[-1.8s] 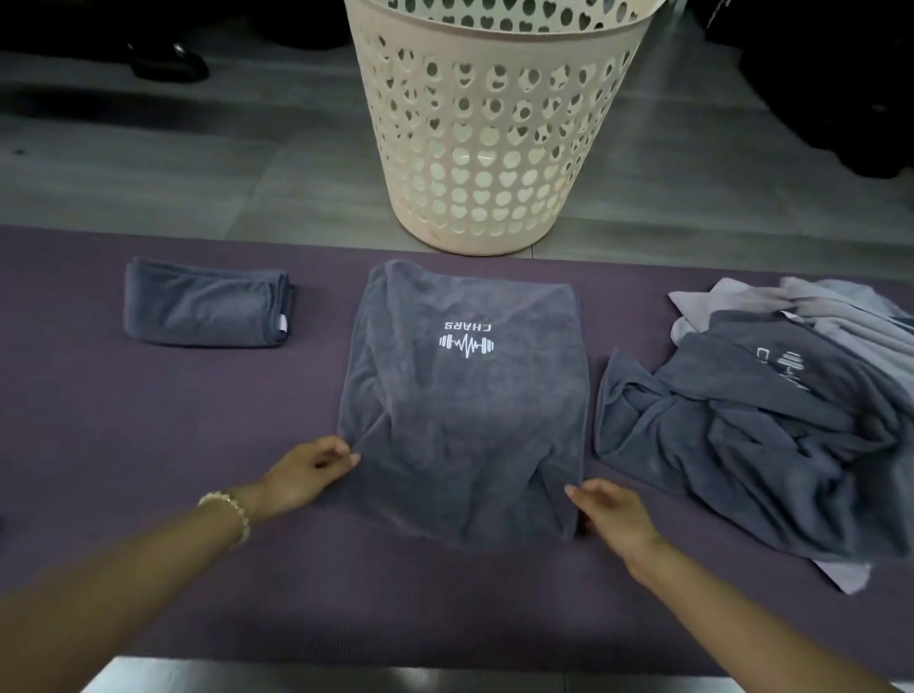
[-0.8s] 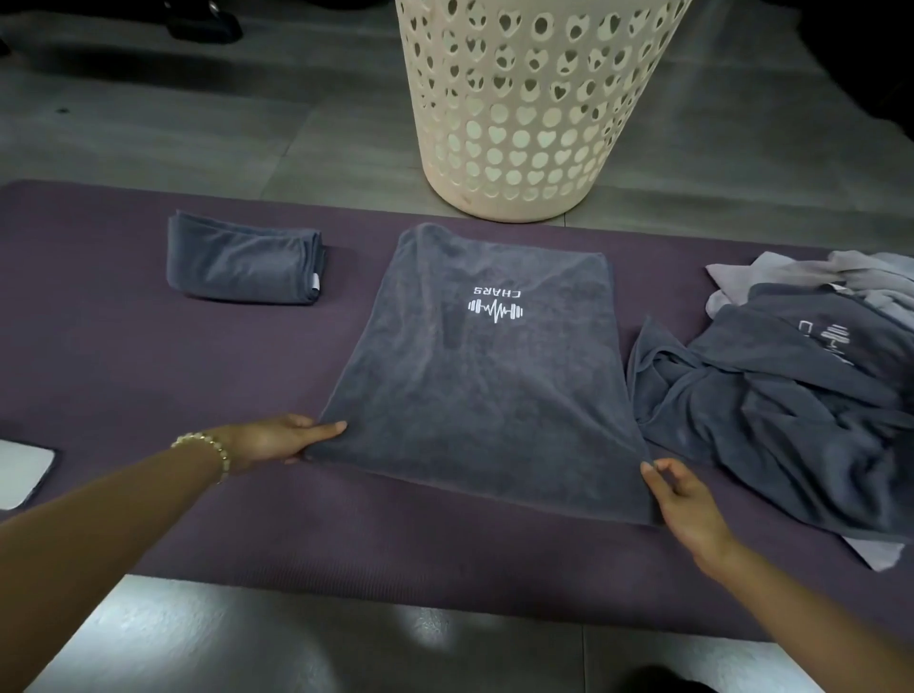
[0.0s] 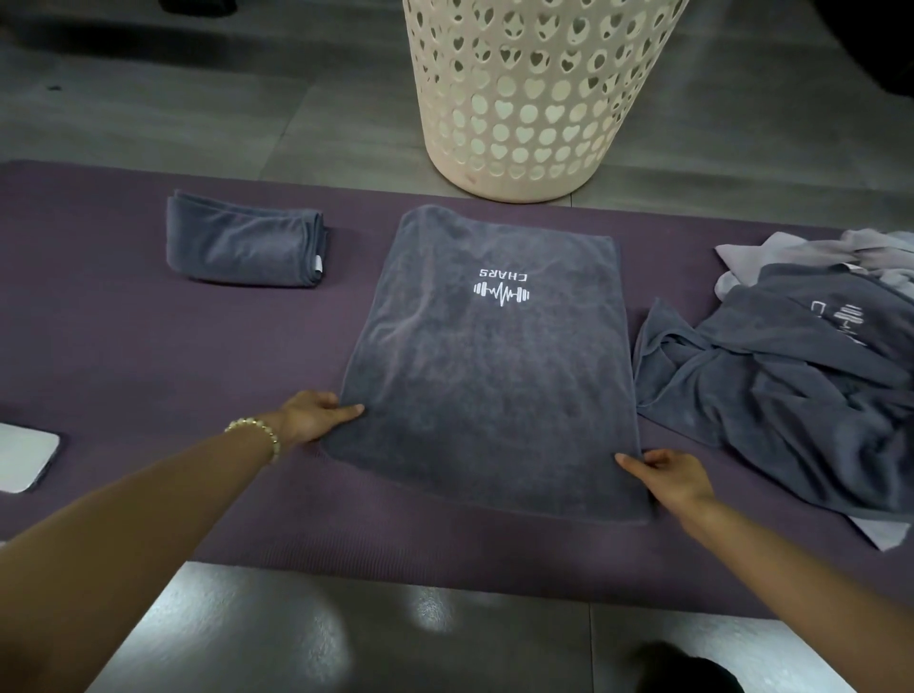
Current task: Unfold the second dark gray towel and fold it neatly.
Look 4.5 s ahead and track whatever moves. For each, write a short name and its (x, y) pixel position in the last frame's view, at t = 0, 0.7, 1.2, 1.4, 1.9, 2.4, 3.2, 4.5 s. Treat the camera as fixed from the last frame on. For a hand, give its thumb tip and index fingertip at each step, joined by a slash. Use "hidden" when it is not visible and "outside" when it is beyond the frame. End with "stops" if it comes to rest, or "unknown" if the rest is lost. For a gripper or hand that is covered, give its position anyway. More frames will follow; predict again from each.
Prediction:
dark gray towel with white logo: (494, 360) (488, 363) (488, 361) (492, 358) (492, 360) (491, 359) (497, 329) (488, 327)
left hand: (367, 406)/(356, 417) (356, 409)/(340, 435) (346, 387)/(333, 406) (405, 440)/(409, 403) (369, 474)/(388, 436) (336, 461)/(330, 465) (378, 355)/(359, 366) (368, 265)/(371, 272)
right hand: (611, 457)/(628, 467) (610, 441)/(618, 462) (619, 432)/(637, 443) (569, 464)/(570, 434) (594, 513)/(578, 466) (596, 504)/(598, 511) (602, 404)/(633, 395) (613, 301)/(611, 303)

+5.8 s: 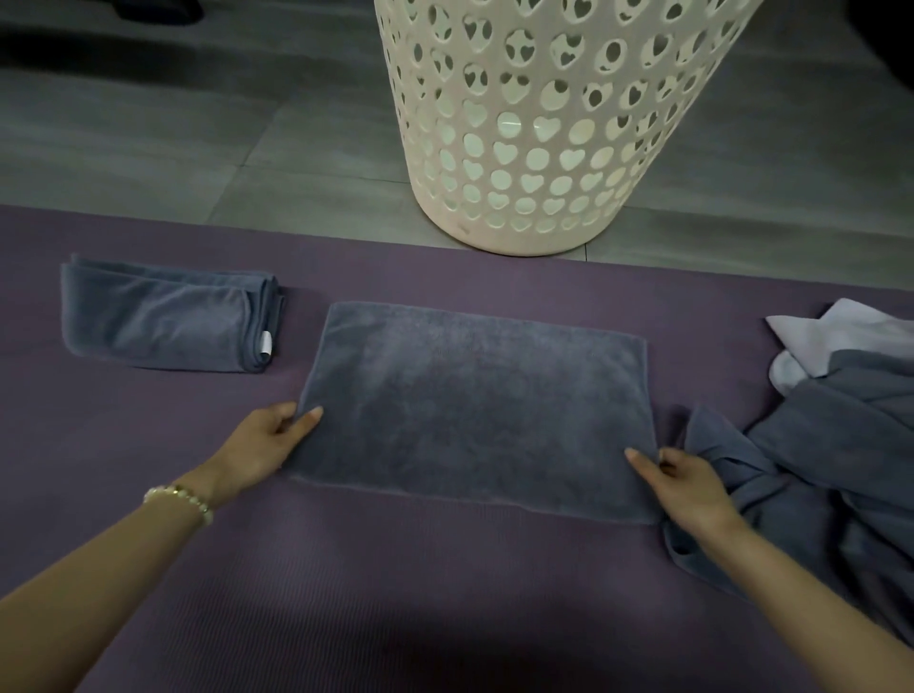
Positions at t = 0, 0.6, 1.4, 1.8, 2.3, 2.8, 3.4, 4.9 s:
dark gray towel with white logo: (478, 410) (472, 468) (472, 471) (478, 470) (472, 467) (470, 468) (482, 472) (562, 476)
left hand: (324, 409)/(330, 428) (309, 452)/(294, 488) (301, 478)/(303, 492) (347, 484)/(330, 447) (416, 493)/(398, 431) (457, 411)/(455, 366) (353, 391)/(325, 353) (533, 464)/(518, 406)
right hand: (624, 448)/(638, 482) (638, 491)/(649, 529) (640, 514)/(667, 556) (591, 511)/(603, 474) (553, 505)/(569, 449) (492, 414)/(503, 362) (604, 407)/(634, 373) (600, 450)/(613, 435)

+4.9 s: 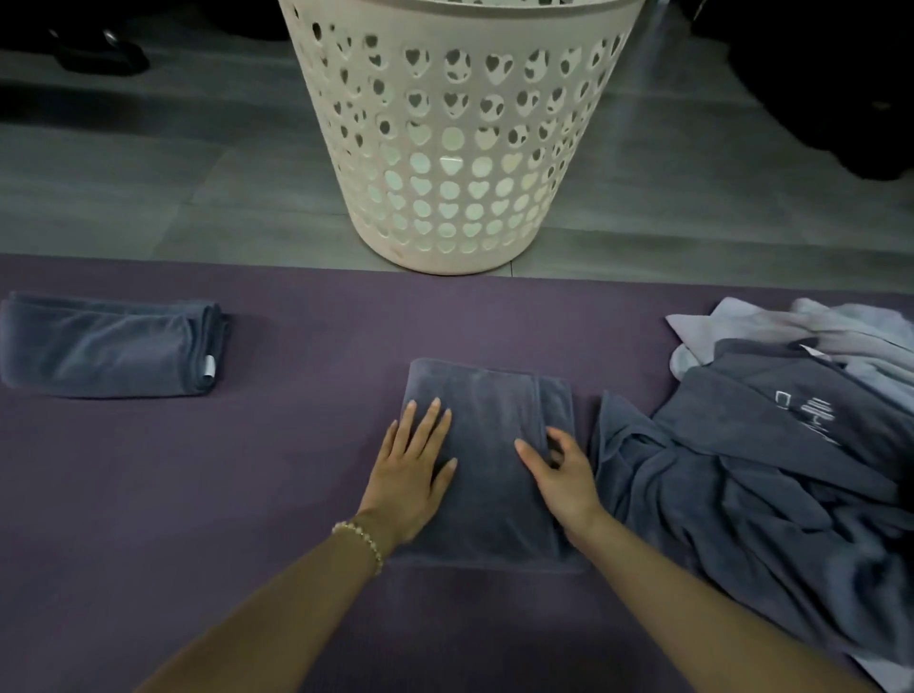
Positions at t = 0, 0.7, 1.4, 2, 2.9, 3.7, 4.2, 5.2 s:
dark gray towel with white logo: (488, 466) (505, 465) (506, 457) (498, 462) (499, 467) (472, 330) (468, 527) (476, 536)
left hand: (458, 455)/(447, 406) (477, 435)/(463, 386) (479, 400)/(464, 360) (462, 487)/(457, 450) (444, 427)/(438, 443) (420, 279)/(408, 299) (395, 512)/(395, 543) (438, 474)/(446, 442)
right hand: (520, 439)/(534, 426) (549, 480)/(575, 482) (514, 406)/(523, 368) (501, 481)/(510, 439) (526, 450)/(560, 445) (527, 313)/(523, 321) (531, 525)/(525, 526) (518, 482)/(536, 483)

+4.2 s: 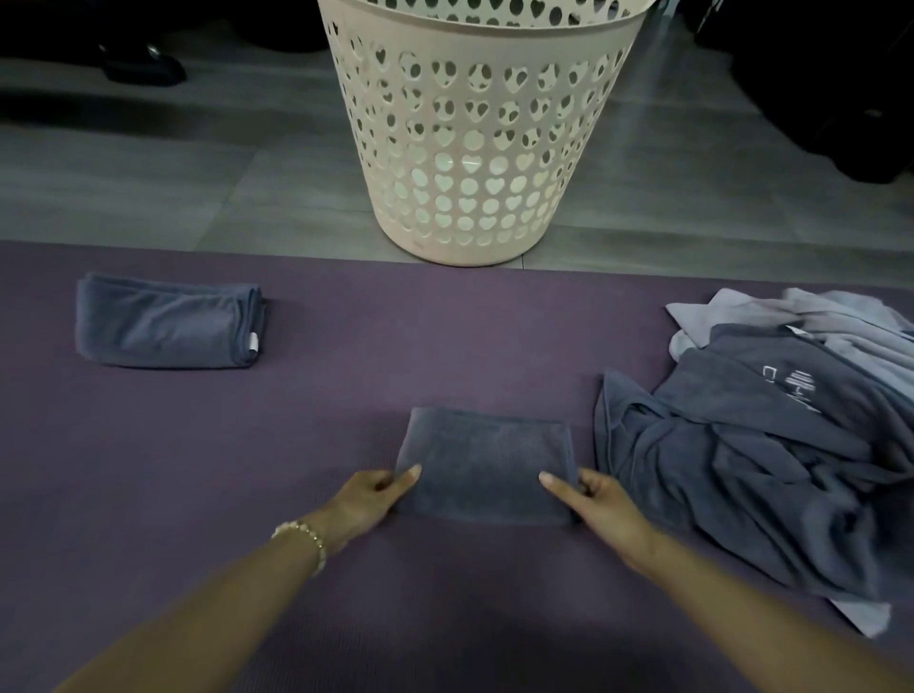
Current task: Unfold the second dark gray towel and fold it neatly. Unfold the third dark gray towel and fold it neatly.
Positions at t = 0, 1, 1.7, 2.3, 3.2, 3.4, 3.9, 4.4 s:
dark gray towel with white logo: (488, 466) (494, 477) (491, 478) (488, 478) (121, 397) (137, 401) (133, 400) (122, 400)
left hand: (421, 465)/(421, 494) (459, 431)/(465, 406) (461, 438)/(451, 425) (450, 437)/(427, 468) (37, 373)/(45, 398) (66, 380)/(66, 405) (56, 382)/(35, 392) (330, 310)/(308, 293)
right hand: (541, 475)/(535, 479) (529, 443)/(545, 446) (520, 445)/(526, 421) (527, 464)/(549, 480) (165, 374)/(198, 372) (186, 383)/(213, 378) (206, 382)/(230, 384) (522, 338)/(540, 315)

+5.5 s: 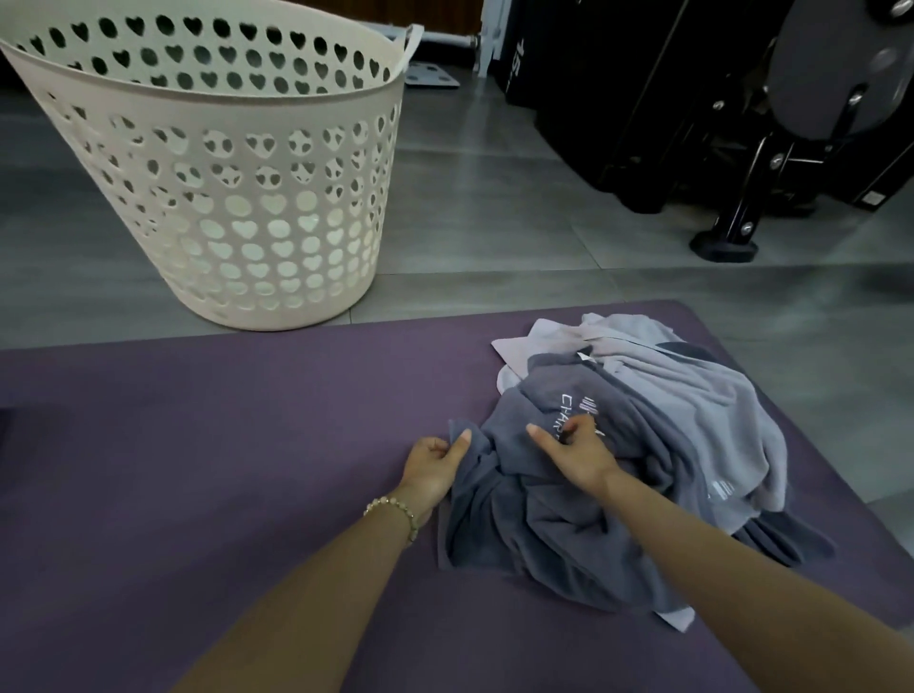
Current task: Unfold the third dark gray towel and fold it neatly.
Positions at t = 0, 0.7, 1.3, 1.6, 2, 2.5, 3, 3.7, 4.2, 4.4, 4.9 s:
dark gray towel with white logo: (571, 493) (262, 625) (107, 633) (133, 651) (142, 627) (134, 661) outside outside hidden hidden hidden
left hand: (470, 432)/(460, 459) (114, 475)/(105, 525) outside outside (37, 507)/(52, 532) (33, 520)/(43, 555) outside (135, 526)/(130, 550) outside outside unknown
right hand: (523, 428)/(558, 433) (326, 460)/(347, 463) (342, 381)/(345, 410) (387, 452)/(424, 467) (213, 488)/(226, 503) (248, 476)/(277, 477) (223, 500)/(245, 572) (165, 499)/(118, 576) (61, 357)/(88, 387) outside unknown

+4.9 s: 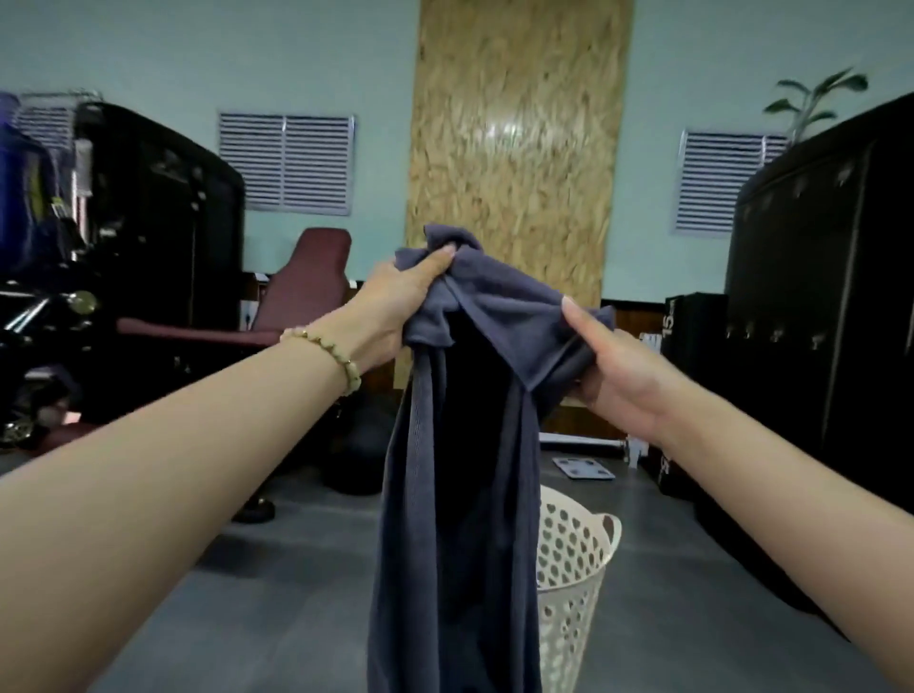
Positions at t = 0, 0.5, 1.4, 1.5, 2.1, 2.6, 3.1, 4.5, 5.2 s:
dark gray towel with white logo: (460, 472) (490, 584) outside outside (482, 641) (487, 678) (505, 477) outside outside
left hand: (455, 243)/(456, 262) (401, 404)/(403, 421) (334, 471)/(336, 481) (334, 487)/(330, 511) (332, 425)/(334, 436) (342, 551)/(333, 560) (388, 269)/(406, 283) outside outside
right hand: (558, 302)/(529, 308) (634, 401)/(621, 414) (640, 564)/(634, 560) (657, 547)/(632, 550) (641, 449)/(631, 476) (640, 498)/(631, 502) (662, 305)/(627, 306) outside outside

